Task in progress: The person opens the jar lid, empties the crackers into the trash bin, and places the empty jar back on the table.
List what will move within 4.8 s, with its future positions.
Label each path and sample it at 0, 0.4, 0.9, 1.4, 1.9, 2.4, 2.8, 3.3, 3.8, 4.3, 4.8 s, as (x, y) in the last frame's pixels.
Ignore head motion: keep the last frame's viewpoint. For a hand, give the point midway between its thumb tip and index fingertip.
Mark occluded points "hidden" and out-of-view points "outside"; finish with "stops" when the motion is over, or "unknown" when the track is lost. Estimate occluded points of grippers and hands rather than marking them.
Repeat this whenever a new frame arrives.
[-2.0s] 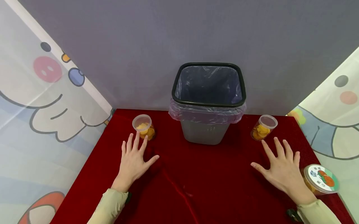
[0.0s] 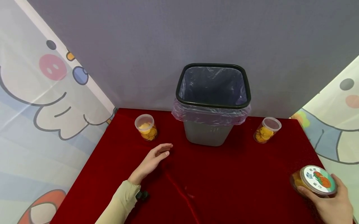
wide clear plastic jar of crackers: (309, 182) (286, 172) (246, 165) (225, 164) (213, 165) (212, 167) stops
round jar lid with tomato label: (319, 180) (294, 170) (250, 162) (226, 160) (214, 161) (211, 163) stops
left hand: (169, 151) (172, 151) (179, 154) (190, 157) (201, 159) (206, 162) (209, 164) (212, 167) stops
right hand: (326, 187) (299, 173) (252, 166) (227, 165) (215, 166) (212, 169) stops

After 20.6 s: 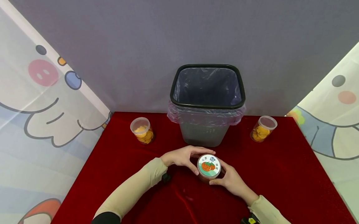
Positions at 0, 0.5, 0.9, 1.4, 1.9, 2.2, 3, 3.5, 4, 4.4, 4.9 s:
round jar lid with tomato label: (209, 165) (209, 165) (209, 165) (209, 166) (209, 165) (209, 165) (207, 161) (191, 152) (179, 151) (181, 158) (181, 160)
left hand: (207, 166) (209, 168) (209, 169) (209, 169) (210, 169) (210, 169) (208, 165) (191, 156) (178, 153) (181, 161) (179, 158)

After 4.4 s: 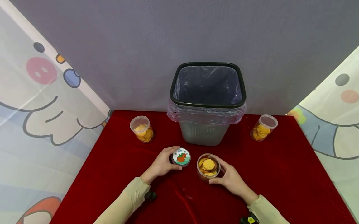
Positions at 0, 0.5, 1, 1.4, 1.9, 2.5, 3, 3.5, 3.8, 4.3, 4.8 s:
wide clear plastic jar of crackers: (209, 167) (209, 167) (208, 167) (209, 168) (208, 168) (209, 168) (208, 168) (210, 168) (223, 162) (258, 133) (277, 108)
left hand: (180, 160) (179, 157) (171, 141) (169, 119) (169, 96) (175, 90) (177, 89) (178, 91) stops

